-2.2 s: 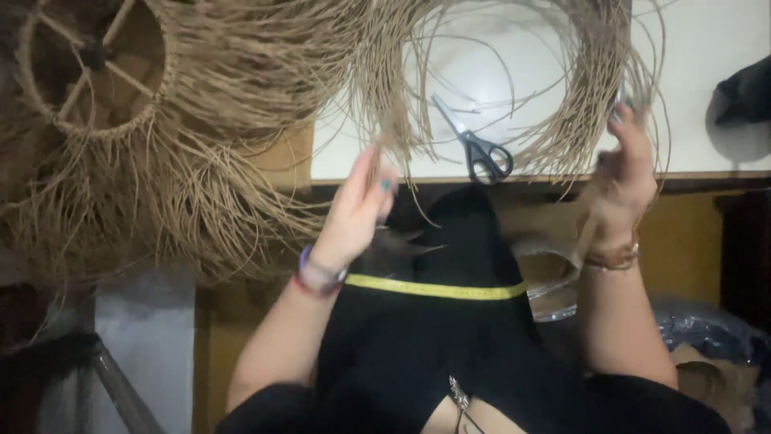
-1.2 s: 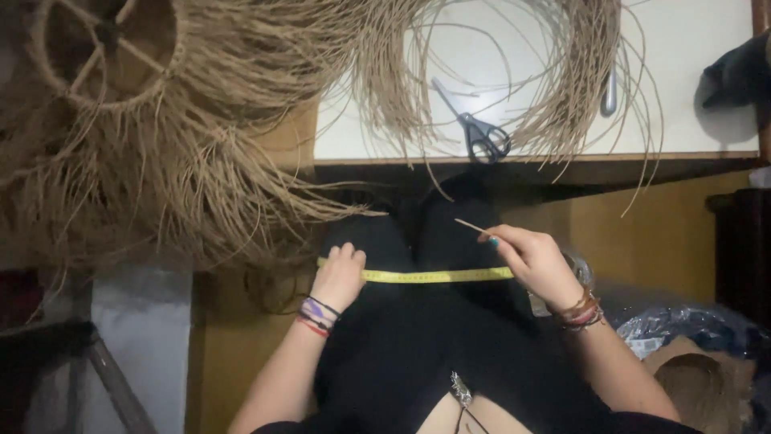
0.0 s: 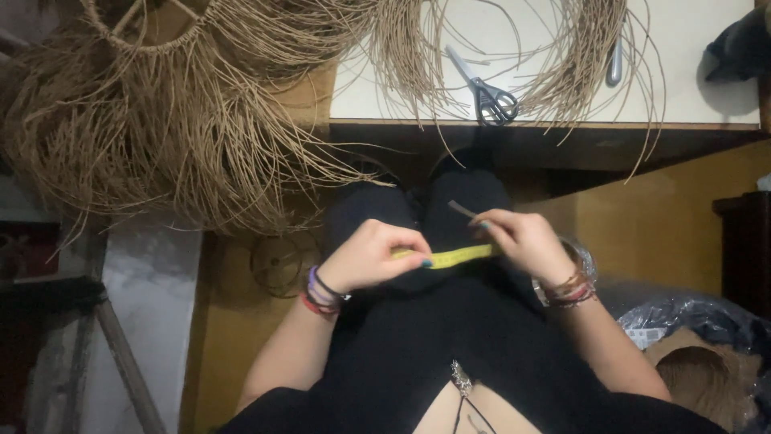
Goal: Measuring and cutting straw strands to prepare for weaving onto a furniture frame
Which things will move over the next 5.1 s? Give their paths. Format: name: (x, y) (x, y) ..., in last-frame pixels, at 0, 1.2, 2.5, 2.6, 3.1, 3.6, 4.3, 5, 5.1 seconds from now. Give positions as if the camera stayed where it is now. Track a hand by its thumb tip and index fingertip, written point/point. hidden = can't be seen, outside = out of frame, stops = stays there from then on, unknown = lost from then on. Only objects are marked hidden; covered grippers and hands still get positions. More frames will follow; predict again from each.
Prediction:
yellow measuring tape: (452, 257) (447, 212) (400, 208) (390, 211) (409, 249) (402, 242) (451, 258) (428, 257) (431, 250)
small bunch of straw strands: (465, 212) (476, 183) (403, 209) (392, 212) (413, 243) (403, 236) (455, 248) (428, 252) (431, 257)
left hand: (421, 262)/(424, 262) (421, 217)/(423, 208) (329, 181)/(336, 177) (301, 183)/(309, 179) (404, 243)/(400, 241) (315, 244)/(319, 246) (443, 251)/(441, 252) (344, 254)/(344, 256) (358, 253)/(369, 247)
right hand: (487, 228)/(475, 220) (489, 192)/(488, 196) (481, 231)/(472, 231) (483, 232)/(474, 233) (423, 244)/(421, 249) (496, 241)/(491, 245) (479, 254)/(467, 253) (511, 255)/(502, 255) (505, 257)/(497, 257)

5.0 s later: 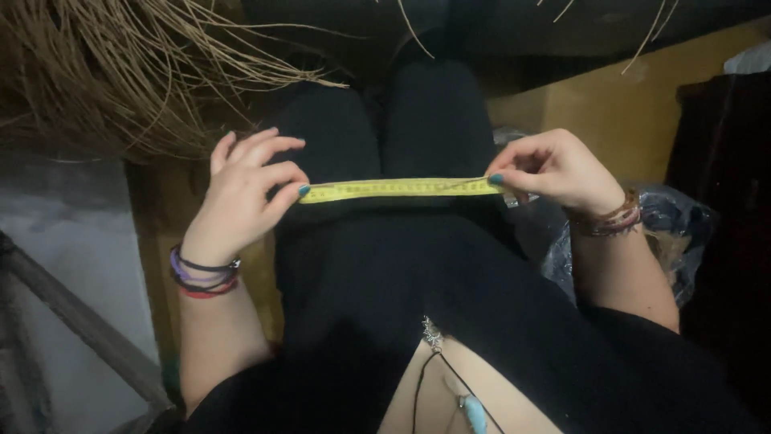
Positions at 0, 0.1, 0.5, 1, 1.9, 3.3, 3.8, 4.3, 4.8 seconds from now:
yellow measuring tape: (404, 188) (407, 180) (465, 196) (440, 196) (440, 195) (429, 181) (397, 188) stops
small bunch of straw strands: (404, 181) (407, 187) (467, 189) (451, 186) (453, 184) (441, 191) (449, 148) (434, 100) (433, 87)
left hand: (300, 191)/(300, 193) (318, 188)/(331, 179) (457, 192)/(455, 190) (418, 191)/(412, 198) (407, 189)/(403, 197) (419, 188)/(426, 173) (441, 154)/(438, 168) (406, 115)/(418, 128) (401, 105)/(416, 116)
right hand: (501, 180)/(490, 179) (494, 182)/(485, 182) (487, 189)/(480, 185) (500, 187)/(493, 180) (515, 188)/(505, 186) (503, 182)/(506, 180) (457, 153)/(463, 154) outside outside

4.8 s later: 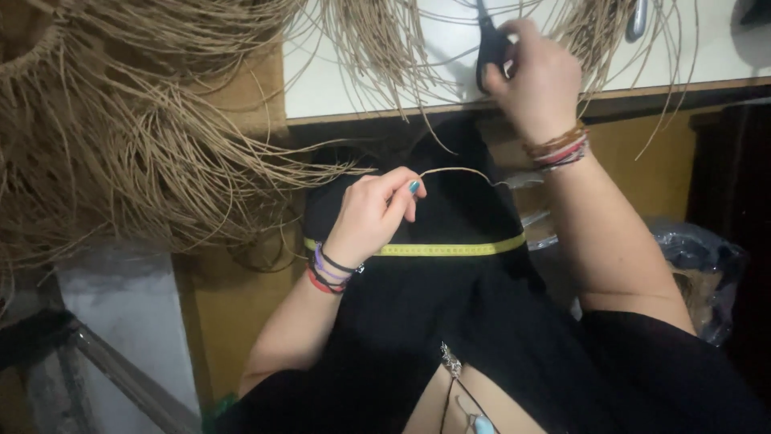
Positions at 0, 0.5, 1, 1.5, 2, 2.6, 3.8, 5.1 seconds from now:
black-handled scissors: (489, 41) (506, 172) (441, 238) (432, 247) (437, 241) (431, 32) (409, 58) (409, 58)
small bunch of straw strands: (434, 171) (413, 177) (417, 205) (419, 217) (416, 208) (440, 208) (416, 212) (429, 235)
left hand: (408, 188)/(421, 196) (397, 194)/(406, 201) (408, 213)/(419, 235) (411, 228)/(421, 251) (404, 223)/(412, 246) (404, 230)/(414, 244) (408, 205)/(426, 192) (420, 244)/(411, 242)
right hand: (498, 66)/(505, 31) (507, 222)/(488, 185) (439, 284)/(435, 235) (431, 279)/(434, 243) (439, 269)/(446, 249) (459, 55)/(458, 45) (426, 215)/(412, 225) (450, 234)/(445, 231)

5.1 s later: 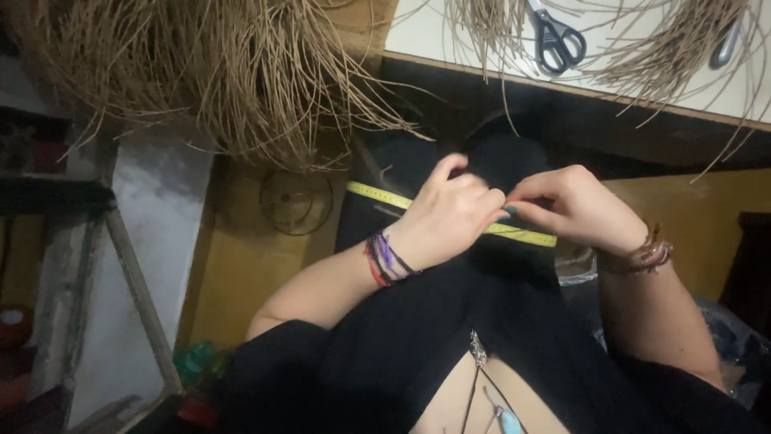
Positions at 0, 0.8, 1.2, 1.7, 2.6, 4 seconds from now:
black-handled scissors: (551, 31) (551, 31) (551, 31) (551, 31) (551, 31) (525, 214)
small bunch of straw strands: (505, 207) (488, 221) (495, 203) (497, 214) (496, 167) (501, 198)
left hand: (500, 209)/(492, 205) (482, 227)/(479, 210) (435, 192)/(431, 202) (497, 234)/(503, 185) (472, 177)/(483, 186) (493, 205)/(490, 214)
right hand: (520, 215)/(515, 213) (507, 224)/(505, 227) (559, 220)/(555, 223) (507, 220)/(507, 221) (577, 79)/(574, 56) (505, 263)/(507, 233)

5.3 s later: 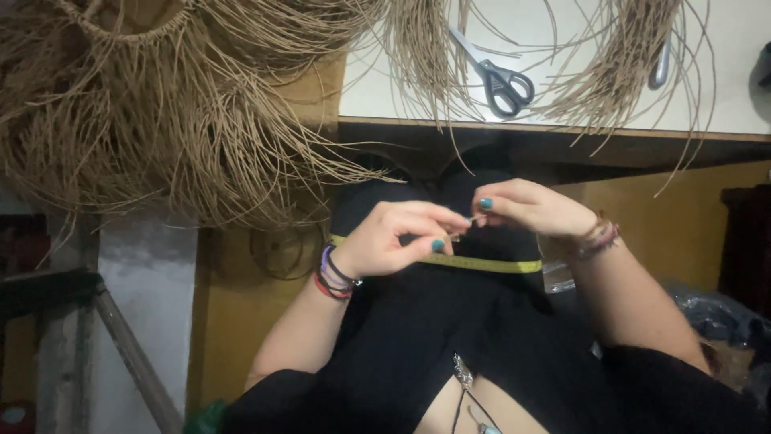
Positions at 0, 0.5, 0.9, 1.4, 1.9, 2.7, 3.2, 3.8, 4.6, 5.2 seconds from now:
black-handled scissors: (495, 78) (495, 78) (495, 78) (495, 78) (495, 78) (495, 78) (495, 78) (495, 78) (506, 85) (552, 256)
small bunch of straw strands: (465, 224) (452, 196) (457, 196) (429, 200) (428, 228) (415, 219) (466, 242) (469, 233) (465, 193) (453, 189)
left hand: (442, 238)/(451, 252) (451, 179)/(470, 171) (456, 187)/(477, 182) (326, 153)/(333, 144) (348, 210)/(306, 192) (307, 216)/(308, 220) (453, 247)/(453, 240) (464, 253)/(465, 208) (448, 204)/(459, 220) (436, 206)/(447, 213)
right hand: (487, 194)/(477, 214) (469, 204)/(467, 199) (460, 211)/(454, 208) (493, 227)/(485, 223) (501, 240)/(495, 234) (536, 233)/(530, 226) (482, 238)/(486, 244) (490, 232)/(496, 236) (528, 107)/(539, 93) (572, 293)/(524, 262)

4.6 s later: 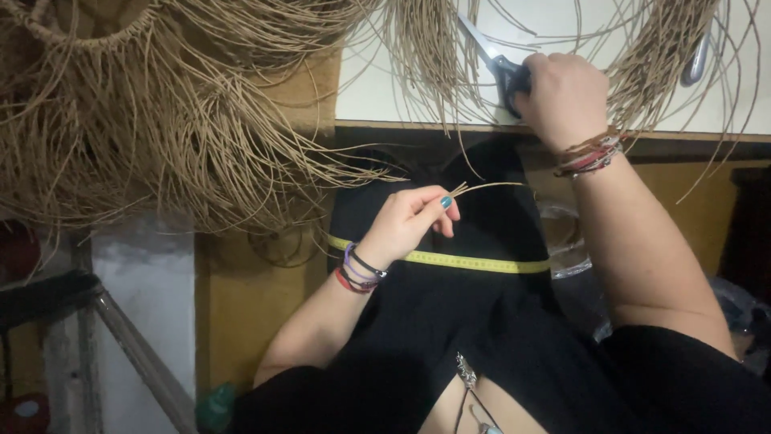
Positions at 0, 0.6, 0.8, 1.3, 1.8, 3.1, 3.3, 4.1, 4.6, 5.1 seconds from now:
black-handled scissors: (502, 72) (550, 264) (513, 254) (486, 252) (521, 154) (488, 75) stops
small bunch of straw strands: (460, 190) (447, 187) (462, 211) (466, 236) (458, 223) (437, 193) (441, 193) (404, 198) (452, 230) (451, 229)
left hand: (443, 202)/(455, 218) (430, 206)/(442, 213) (445, 220)/(452, 236) (454, 247)/(462, 263) (449, 236)/(464, 246) (439, 186)/(461, 176) (443, 190)/(467, 184) (266, 161)/(273, 155) (456, 237)/(426, 208) (425, 232)/(418, 227)
right hand: (527, 93)/(538, 78) (572, 296)/(523, 261) (519, 290)/(500, 260) (486, 284)/(476, 261) (510, 199)/(515, 141) (453, 208)/(452, 205) (450, 211)/(449, 210) (513, 227)/(504, 228) (476, 232)/(475, 236) (488, 233)/(483, 237)

